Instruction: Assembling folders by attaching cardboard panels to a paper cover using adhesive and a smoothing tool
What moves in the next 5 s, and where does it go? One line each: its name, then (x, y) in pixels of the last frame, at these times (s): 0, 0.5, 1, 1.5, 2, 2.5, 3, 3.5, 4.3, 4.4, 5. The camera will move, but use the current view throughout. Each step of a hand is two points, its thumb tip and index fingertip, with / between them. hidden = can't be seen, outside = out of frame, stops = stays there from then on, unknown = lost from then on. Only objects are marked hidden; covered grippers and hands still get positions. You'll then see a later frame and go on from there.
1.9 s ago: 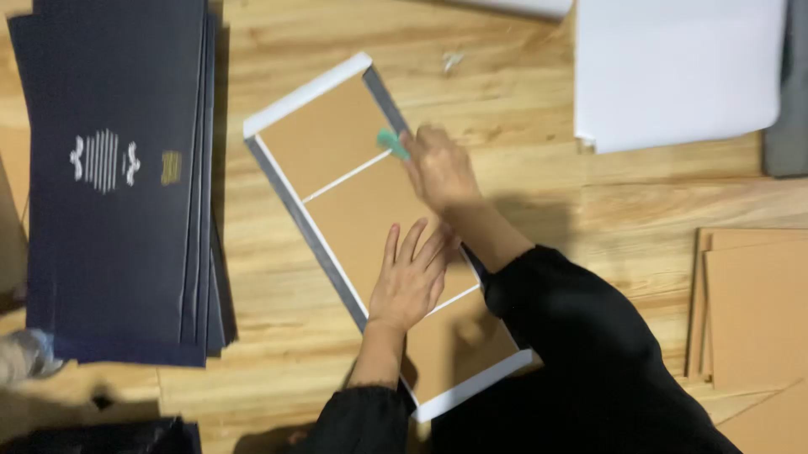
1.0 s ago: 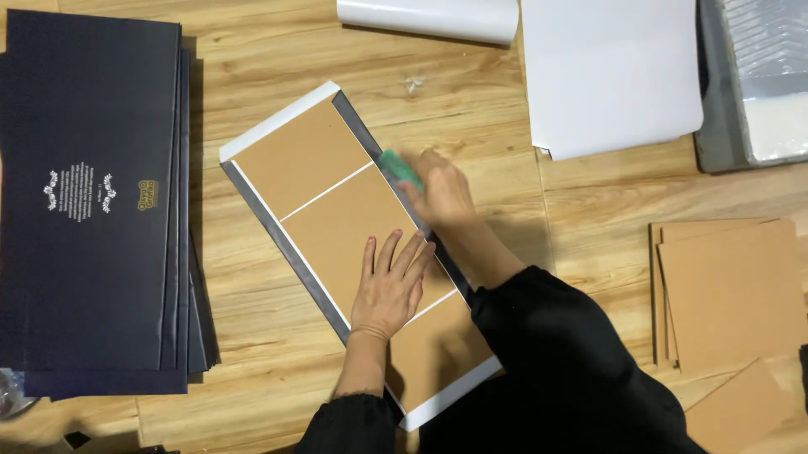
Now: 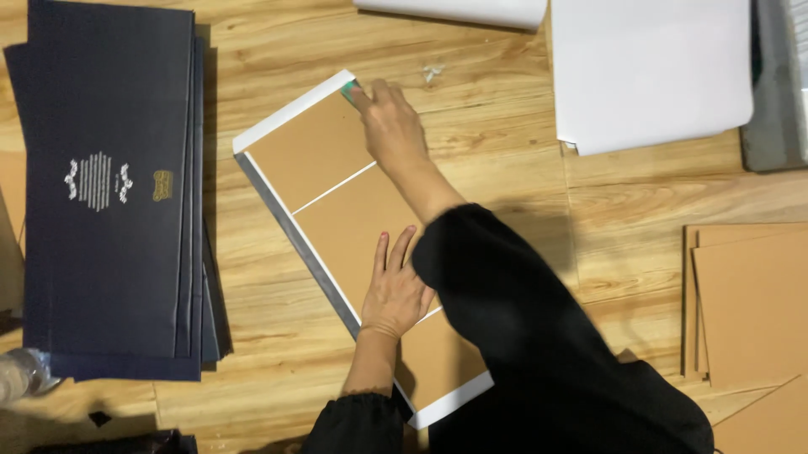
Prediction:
navy folder cover with cardboard panels: (374, 250) (377, 245) (381, 251) (376, 246) (388, 236) (355, 374) (331, 336) (316, 330) (314, 334) (313, 334) (316, 328)
green smoothing tool: (355, 95) (374, 118) (480, 318) (594, 314) (626, 323) (626, 323) (626, 323) (613, 303) (491, 317) (488, 339) (471, 259)
left hand: (432, 284)/(440, 242) (436, 275)/(445, 244) (437, 273)/(434, 233) (340, 320)/(309, 307) (318, 272)/(302, 264) (248, 330)/(258, 289) (427, 316)/(496, 265) (419, 310)/(474, 262) (432, 290)/(471, 271) (434, 289)/(468, 268) (427, 323)/(433, 255)
right hand: (377, 117)/(352, 91) (385, 135)/(377, 119) (495, 333)/(483, 319) (578, 318)/(617, 297) (486, 345)/(489, 337) (553, 311)/(556, 273) (493, 303)/(490, 274) (602, 303)/(620, 296) (496, 322)/(494, 304) (500, 340)/(492, 324) (467, 255)/(479, 238)

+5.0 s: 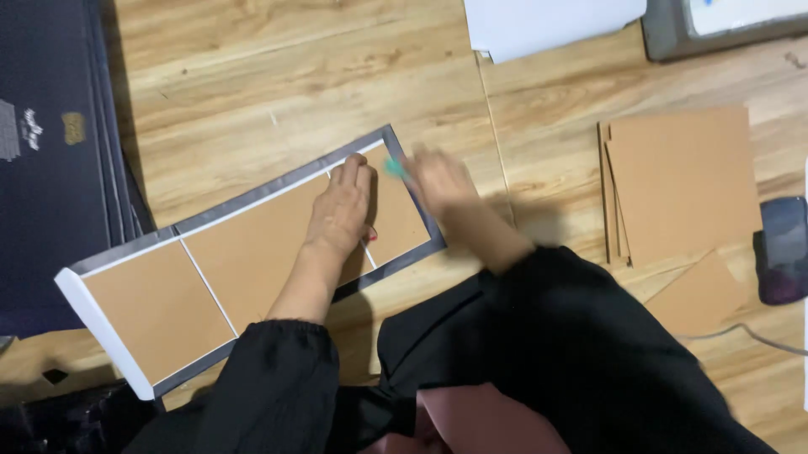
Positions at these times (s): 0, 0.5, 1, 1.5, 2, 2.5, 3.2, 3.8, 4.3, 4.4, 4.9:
navy folder cover with cardboard panels: (259, 255) (275, 264) (188, 226) (283, 251) (271, 246) (266, 248) (261, 250) (268, 246) (271, 251) (270, 252) (281, 262)
green smoothing tool: (398, 170) (522, 212) (543, 216) (543, 216) (543, 216) (523, 204) (425, 241) (387, 128) (444, 268) (458, 262) (503, 207)
left hand: (370, 244)/(366, 176) (423, 204)/(433, 198) (60, 225)/(32, 201) (186, 279)/(85, 246) (401, 259)/(402, 148) (399, 261)/(402, 160) (400, 261)/(393, 162) (406, 257)/(381, 149) (393, 251)/(372, 147) (332, 256)/(288, 153) (229, 288)/(212, 263)
right hand: (398, 171)/(406, 152) (503, 218)/(527, 207) (559, 163)/(480, 174) (431, 230)/(433, 205) (415, 232)/(418, 182) (514, 217)/(530, 200) (439, 249)/(432, 236) (395, 139)/(396, 132) (453, 277)/(447, 261) (464, 276)/(470, 256) (502, 198)/(525, 181)

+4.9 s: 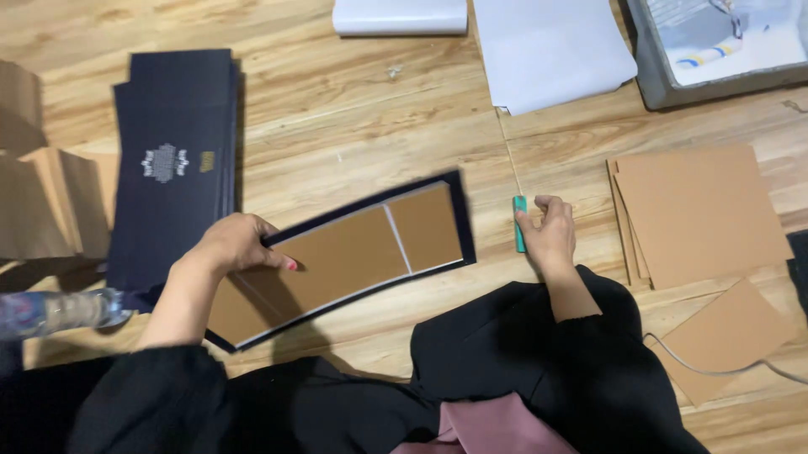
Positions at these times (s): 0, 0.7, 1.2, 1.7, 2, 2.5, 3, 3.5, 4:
navy folder cover with cardboard panels: (331, 262) (73, 113) (198, 165) stops
green smoothing tool: (520, 223) (520, 211) hidden hidden hidden (602, 258) stops
glossy white glued cover sheet: (400, 15) (400, 15) (400, 15) outside outside (399, 187) (381, 232) (353, 276) (345, 267)
left hand: (292, 269)/(281, 251) (95, 173)/(75, 117) (353, 127)/(324, 106) (353, 20)/(342, 11) (361, 6)/outside (297, 235)/(301, 228) (334, 341)/(361, 303) (300, 386)/(296, 339) (235, 355)/(199, 312)
right hand: (519, 216)/(539, 202) (510, 216)/(528, 198) (482, 196)/(511, 169) (488, 173)/(512, 148) (489, 178)/(510, 154) (509, 223)/(458, 233) (412, 304)/(403, 299) (448, 235)/(432, 242) (495, 160)/(513, 136)

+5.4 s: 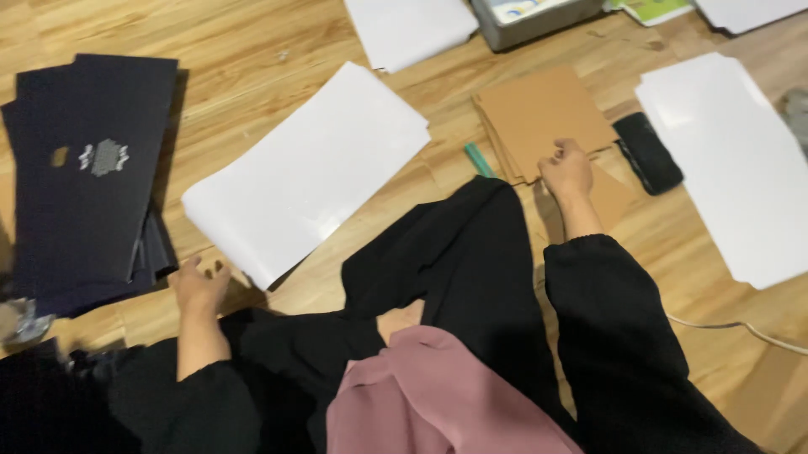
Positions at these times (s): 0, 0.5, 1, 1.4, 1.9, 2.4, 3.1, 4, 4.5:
glossy white glued cover sheet: (309, 174) (309, 174) (309, 174) (301, 166) (305, 155) stops
small brown cardboard panel: (606, 202) (589, 212) (588, 216) (457, 109) (261, 191) (450, 78) (562, 178) stops
large brown cardboard panel: (547, 122) (547, 122) (547, 122) (547, 122) (547, 122) (547, 122) (547, 122) (555, 92) (521, 123)
left hand: (226, 271)/(198, 260) (230, 274)/(201, 265) (228, 268)/(207, 257) (235, 220)/(239, 209) (249, 216)/(255, 205) (202, 227)/(179, 218) (197, 251)/(198, 252) (248, 222)/(234, 204) (252, 230)/(239, 213)
right hand: (544, 165)/(559, 145) (572, 207)/(622, 232) (643, 230)/(619, 236) (468, 126)/(476, 131) (296, 210)/(296, 172) (492, 109)/(495, 98) (484, 138)/(533, 116) (573, 120)/(570, 108) (467, 137)/(498, 103)

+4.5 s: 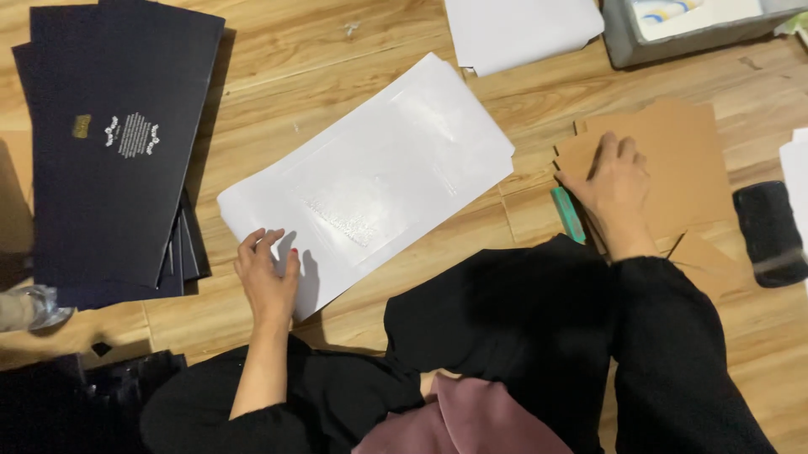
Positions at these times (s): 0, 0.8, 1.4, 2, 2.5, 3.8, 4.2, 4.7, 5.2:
large brown cardboard panel: (631, 177) (442, 146) (373, 176) (363, 172) (364, 174) (366, 185) stops
left hand: (294, 258)/(281, 237) (334, 217)/(329, 190) (317, 216)/(314, 209) (312, 227)/(301, 215) (311, 230)/(300, 218) (312, 235)/(302, 223) stops
right hand: (558, 177)/(609, 145) (551, 62)/(543, 81) (436, 163)/(441, 146) (428, 162)/(422, 144) (430, 165)/(420, 147) (431, 165)/(424, 155) stops

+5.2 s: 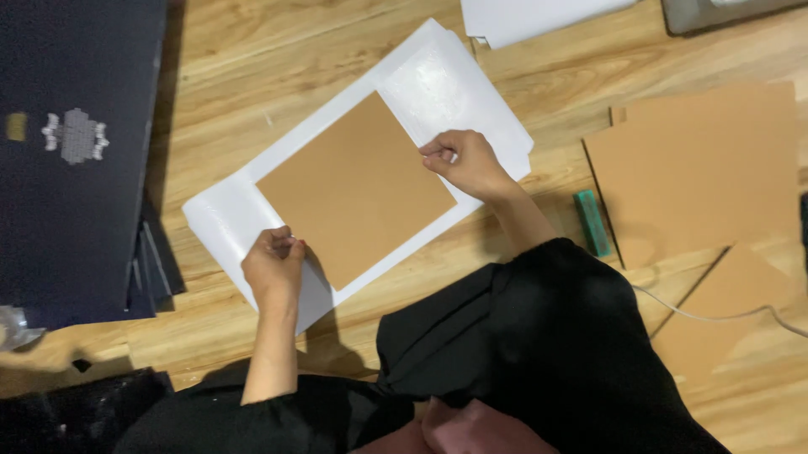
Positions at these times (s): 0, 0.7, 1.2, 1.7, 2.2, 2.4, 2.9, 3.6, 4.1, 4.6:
large brown cardboard panel: (356, 190) (356, 188) (355, 185) (353, 185) (351, 183) (350, 184) (353, 185) (353, 185) (354, 195) (353, 210)
right hand: (429, 165)/(426, 153) (429, 165)/(426, 154) (427, 163)/(424, 153) (424, 165)/(421, 152) (426, 166)/(420, 154) (426, 164)/(420, 153) (426, 163)/(419, 152) (426, 161)/(420, 152) (425, 173)/(424, 161) (428, 201)/(426, 186)

